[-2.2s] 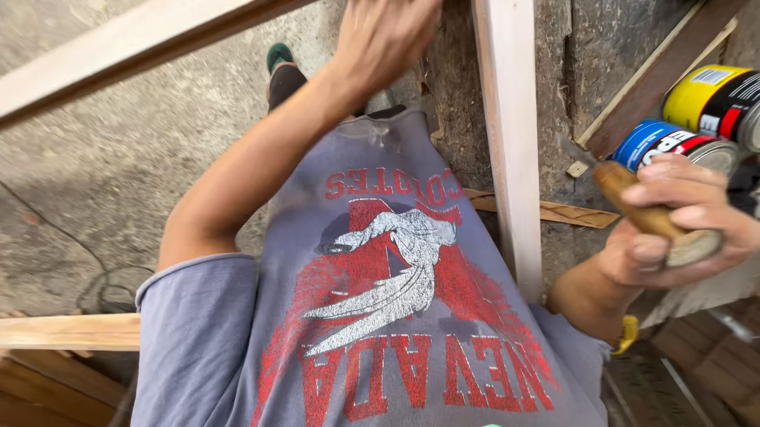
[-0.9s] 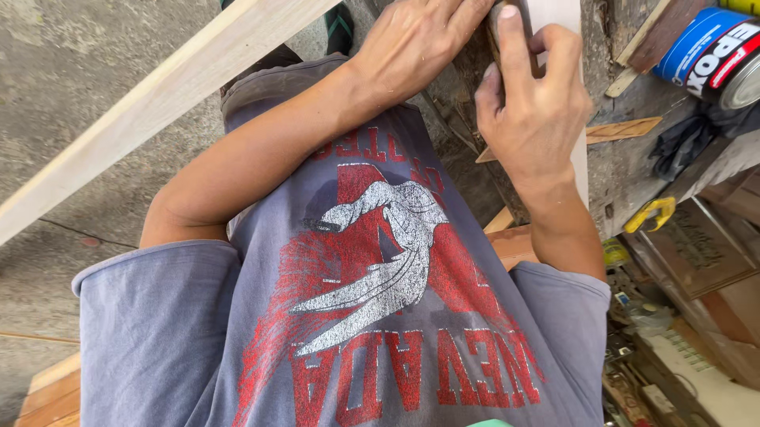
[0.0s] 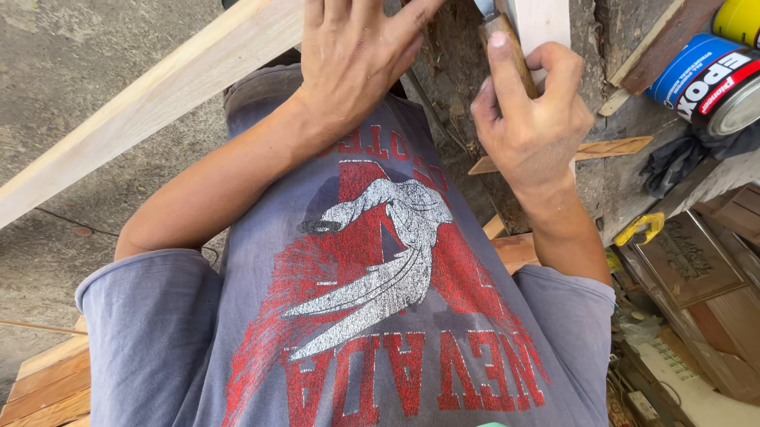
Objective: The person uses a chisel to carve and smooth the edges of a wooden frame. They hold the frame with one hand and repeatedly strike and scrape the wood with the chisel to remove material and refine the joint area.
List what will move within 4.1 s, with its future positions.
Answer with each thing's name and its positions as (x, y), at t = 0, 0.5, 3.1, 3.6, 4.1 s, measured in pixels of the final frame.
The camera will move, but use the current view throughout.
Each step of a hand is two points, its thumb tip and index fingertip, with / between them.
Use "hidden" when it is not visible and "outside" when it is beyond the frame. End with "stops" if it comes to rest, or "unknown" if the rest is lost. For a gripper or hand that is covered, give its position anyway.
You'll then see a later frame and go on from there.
wooden-handled chisel: (503, 42) (504, 34) (506, 48) (506, 41) (478, 92)
left hand: (399, 38)/outside (397, 44)/(411, 24) unknown
right hand: (507, 94)/(500, 40) (505, 81)/(495, 28) (501, 81)/(509, 32) (503, 83)/(513, 38) (478, 116)/(484, 108)

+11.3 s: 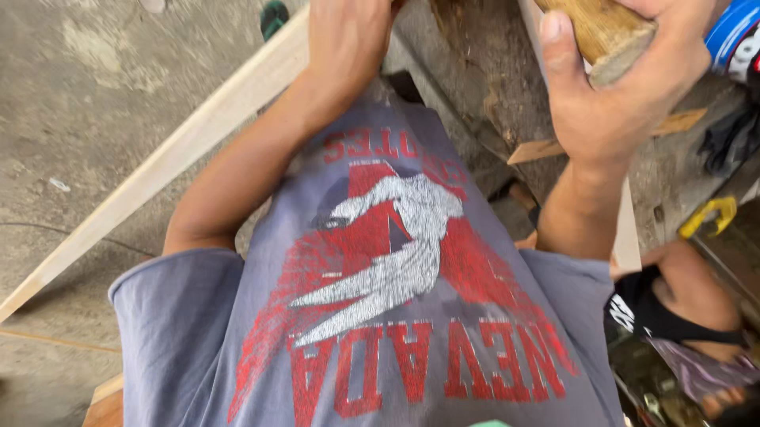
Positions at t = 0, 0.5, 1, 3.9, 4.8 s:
wooden-handled chisel: (588, 24) outside (606, 28) (475, 81) (421, 2)
right hand: (554, 19)/outside outside (557, 32)/(625, 10) (487, 103)/(481, 73) (396, 17)/outside

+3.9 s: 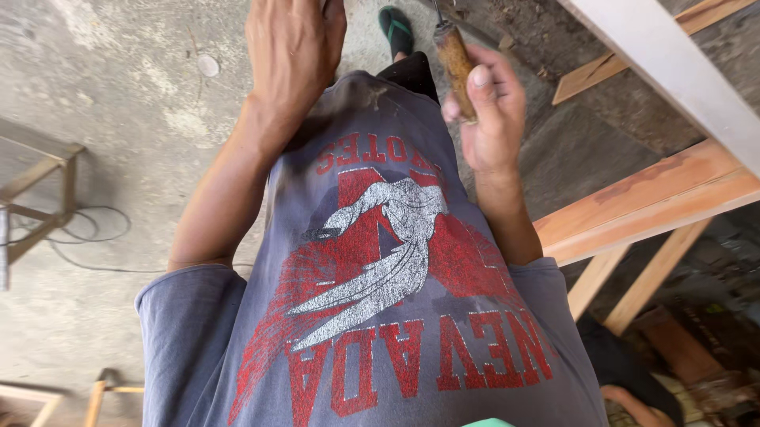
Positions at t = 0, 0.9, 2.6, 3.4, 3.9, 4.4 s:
wooden-handled chisel: (454, 59) (367, 8) (434, 90) (432, 128) (477, 139) (540, 104)
right hand: (469, 80)/(462, 46) (353, 30)/outside (420, 119)/(451, 80) (423, 156)/(449, 118) (465, 166)/(495, 132) (529, 132)/(556, 91)

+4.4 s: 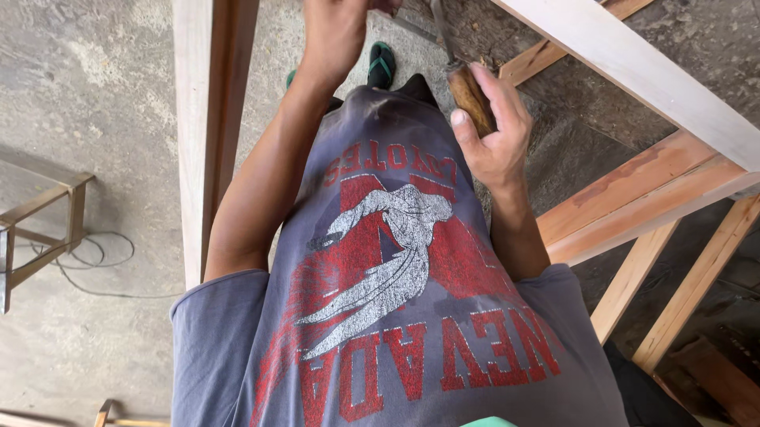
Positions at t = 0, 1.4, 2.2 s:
wooden-handled chisel: (463, 83) (419, 123) (541, 161)
left hand: outside/(391, 1) (364, 104)/(367, 83) (443, 95)/(444, 80)
right hand: (455, 112)/(479, 68) (493, 187)/(462, 135) (566, 206)/(521, 187)

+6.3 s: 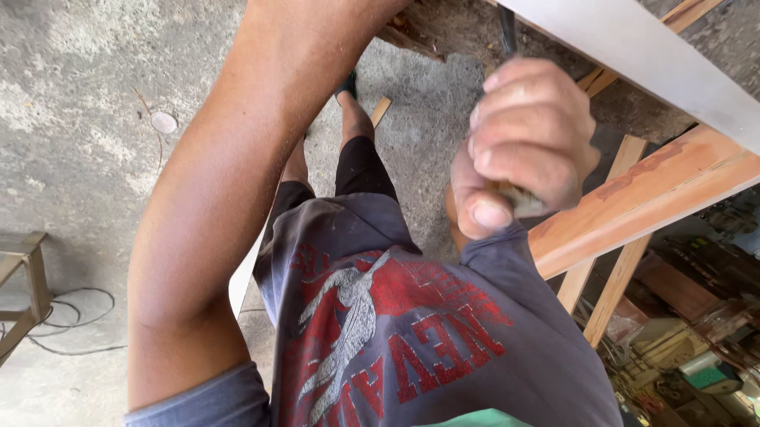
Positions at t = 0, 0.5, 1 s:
wooden-handled chisel: (513, 107) (492, 104) (513, 77)
right hand: (494, 221)/(486, 153) (460, 248)/(461, 180) (482, 202)/(473, 131)

